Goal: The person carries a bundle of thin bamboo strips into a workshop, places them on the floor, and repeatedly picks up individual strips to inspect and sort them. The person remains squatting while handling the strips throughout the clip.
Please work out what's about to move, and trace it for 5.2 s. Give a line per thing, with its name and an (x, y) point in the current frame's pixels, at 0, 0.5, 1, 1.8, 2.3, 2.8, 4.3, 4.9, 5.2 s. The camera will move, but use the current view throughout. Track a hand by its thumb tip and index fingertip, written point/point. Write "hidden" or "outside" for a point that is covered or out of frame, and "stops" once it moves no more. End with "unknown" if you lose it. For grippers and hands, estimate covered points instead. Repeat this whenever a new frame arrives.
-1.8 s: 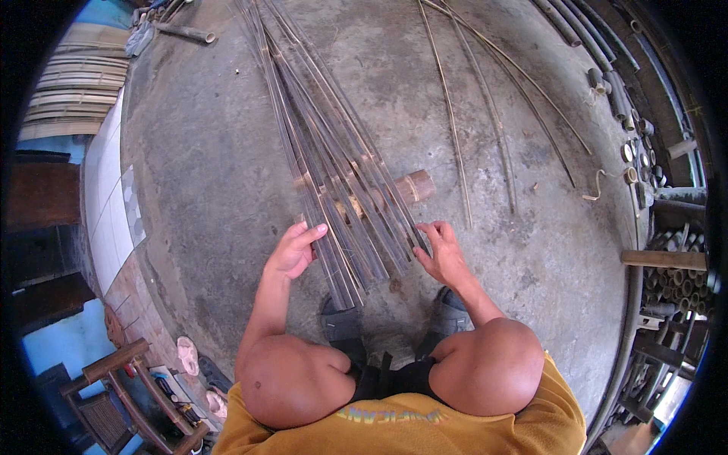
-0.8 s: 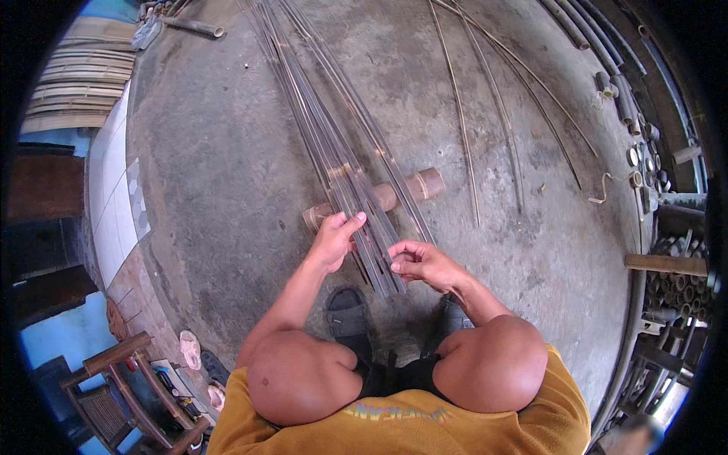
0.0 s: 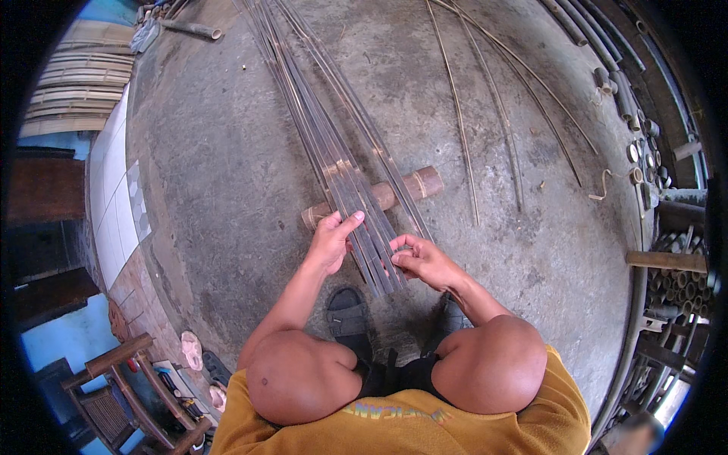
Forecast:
bundle of thin dark bamboo strips: (325, 142) (325, 141) (318, 139) (315, 129) (310, 126) (312, 124) (313, 113) stops
thin bamboo strip: hidden hidden hidden (323, 103) (309, 66) (346, 92) (455, 66) stops
thin bamboo strip: hidden hidden hidden hidden hidden hidden hidden (464, 1) (489, 23)
right hand: (393, 258)/(388, 250) (390, 261)/(385, 253) (380, 261)/(386, 240) (397, 219)/(395, 227) (360, 149)/(348, 159) (420, 211)/(424, 199) (395, 237)/(392, 227) (570, 160)/(569, 147) (617, 160)/(615, 146)

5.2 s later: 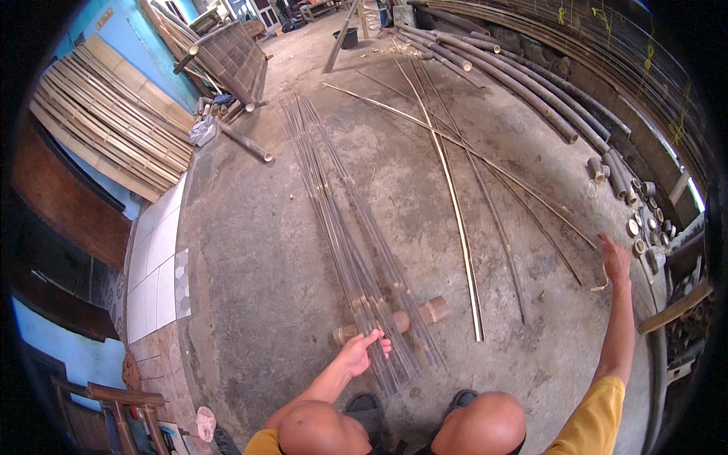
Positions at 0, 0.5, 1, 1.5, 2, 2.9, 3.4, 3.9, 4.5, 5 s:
bundle of thin dark bamboo strips: (344, 250) (348, 254) (348, 254) (342, 254) (345, 255) (347, 247) (349, 248) (354, 265) (356, 277) (354, 275)
thin bamboo strip: hidden hidden (371, 191) (464, 169) (469, 237) stops
thin bamboo strip: hidden hidden hidden hidden hidden (469, 160) (500, 146) hidden hidden hidden
left hand: (376, 330)/(382, 334) (382, 330)/(391, 333) (389, 333)/(394, 339) (381, 336)/(386, 342) (395, 337)/(405, 346) (377, 327)/(385, 337) (373, 330)/(381, 331) (377, 338)/(385, 335) (345, 336)/(339, 324) (395, 339)/(393, 333)
right hand: (607, 246)/(604, 233) (421, 343)/(417, 327) (455, 331)/(455, 319) (508, 293)/(510, 284) (437, 348)/(436, 335) (553, 275)/(554, 272) (594, 223)/(595, 200) (425, 346)/(418, 347) (448, 345)/(449, 341) (430, 365)/(437, 350)

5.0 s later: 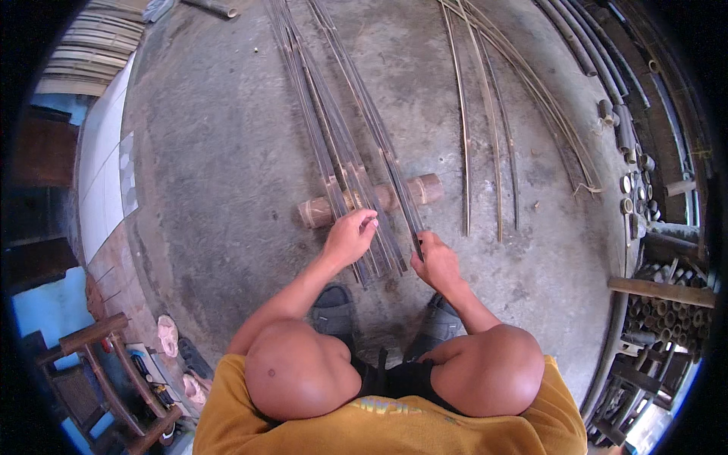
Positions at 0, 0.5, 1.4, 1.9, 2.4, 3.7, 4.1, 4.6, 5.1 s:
bundle of thin dark bamboo strips: (330, 136) (338, 139) (330, 136) (331, 138) (333, 140) (333, 143) (346, 139) (347, 140) (333, 140)
left hand: (376, 220)/(373, 212) (384, 218)/(390, 219) (350, 220)/(352, 222) (361, 215)/(352, 194) (360, 214)/(345, 191) (357, 223)/(339, 212) (368, 224)/(351, 213) (378, 220)/(374, 218) (367, 219)/(368, 222)
right hand: (413, 256)/(422, 239) (400, 269)/(394, 257) (382, 266)/(387, 257) (379, 268)/(381, 273) (387, 269)/(395, 274) (429, 262)/(434, 266) (409, 262)/(410, 266) (407, 264)/(409, 269) (446, 254)/(449, 257)

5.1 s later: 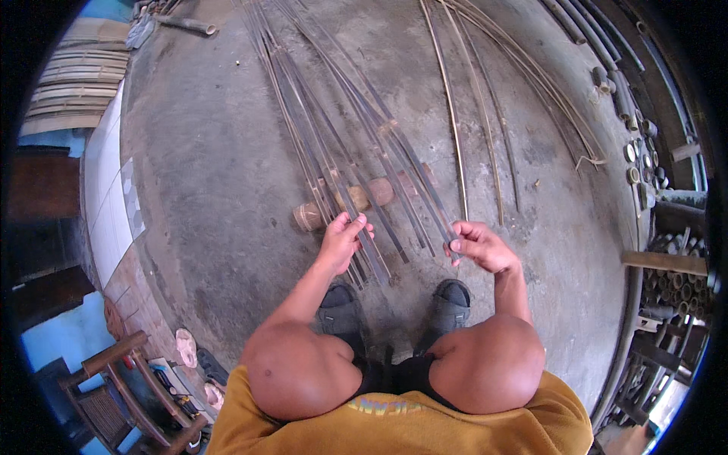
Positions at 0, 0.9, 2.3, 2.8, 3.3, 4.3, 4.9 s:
bundle of thin dark bamboo strips: (321, 142) (334, 139) (317, 135) (317, 139) (323, 134) (309, 125) (304, 116)
thin pale bamboo strip: hidden hidden hidden hidden hidden (412, 29) (445, 39)
right hand: (443, 245)/(447, 247) (402, 261)/(404, 263) (382, 278)/(400, 274) (386, 267)/(396, 278) (390, 253)/(390, 250) (464, 211)/(457, 216) (468, 178)/(469, 181)

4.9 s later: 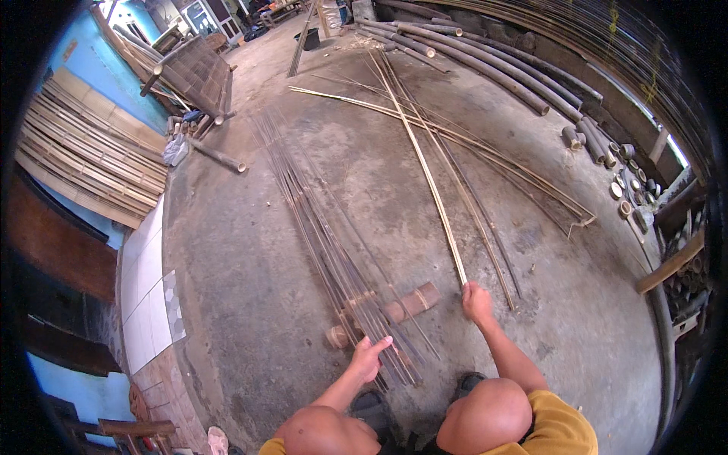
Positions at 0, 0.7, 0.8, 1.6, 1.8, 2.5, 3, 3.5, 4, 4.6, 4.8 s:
bundle of thin dark bamboo strips: (325, 256) (322, 258) (329, 255) (328, 251) (324, 251) (320, 253) (326, 251) (326, 254) (321, 257) (333, 275) (334, 272)
thin pale bamboo strip: (425, 171) (425, 188) stops
thin bamboo strip: hidden (362, 142) (411, 135) (480, 121) (467, 131) hidden hidden hidden hidden hidden hidden
thin pale bamboo strip: hidden hidden hidden hidden hidden (368, 182) (435, 151) (443, 180) stops
thin bamboo strip: hidden hidden hidden hidden hidden hidden hidden (357, 229) (444, 137) hidden hidden
right hand: (466, 285)/(469, 286) (493, 276)/(492, 266) (527, 251)/(525, 245) (594, 191)/(594, 180) (540, 205)/(540, 188) (448, 301)/(449, 288) (482, 253)/(483, 249) (420, 320)/(422, 309) (555, 216)/(553, 208) (471, 289)/(467, 281) (413, 363)/(407, 364)

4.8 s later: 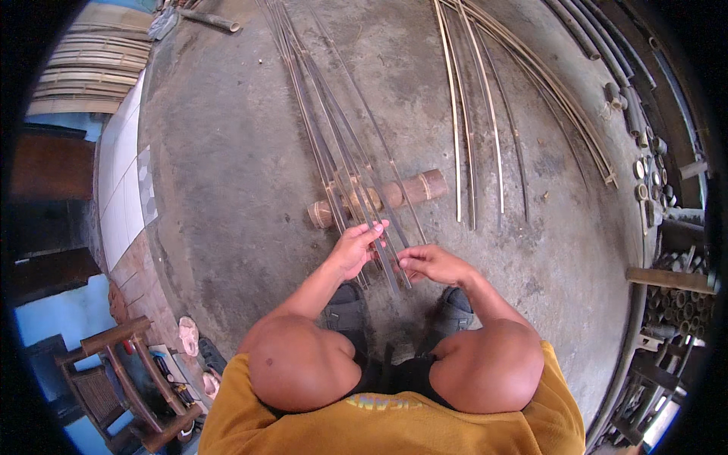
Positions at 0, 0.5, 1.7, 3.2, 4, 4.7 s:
bundle of thin dark bamboo strips: (330, 136) (320, 144) (333, 144) (314, 112) (335, 141) (338, 143)
left hand: (380, 226)/(388, 224) (379, 226)/(377, 220) (360, 220)/(355, 226) (373, 223)/(374, 225) (373, 211)/(382, 228) (379, 223)/(387, 229)
right hand: (405, 261)/(397, 259) (433, 241)/(433, 242) (386, 263)/(380, 262) (398, 226)/(393, 234) (381, 237)/(378, 239) (380, 243)/(383, 245)

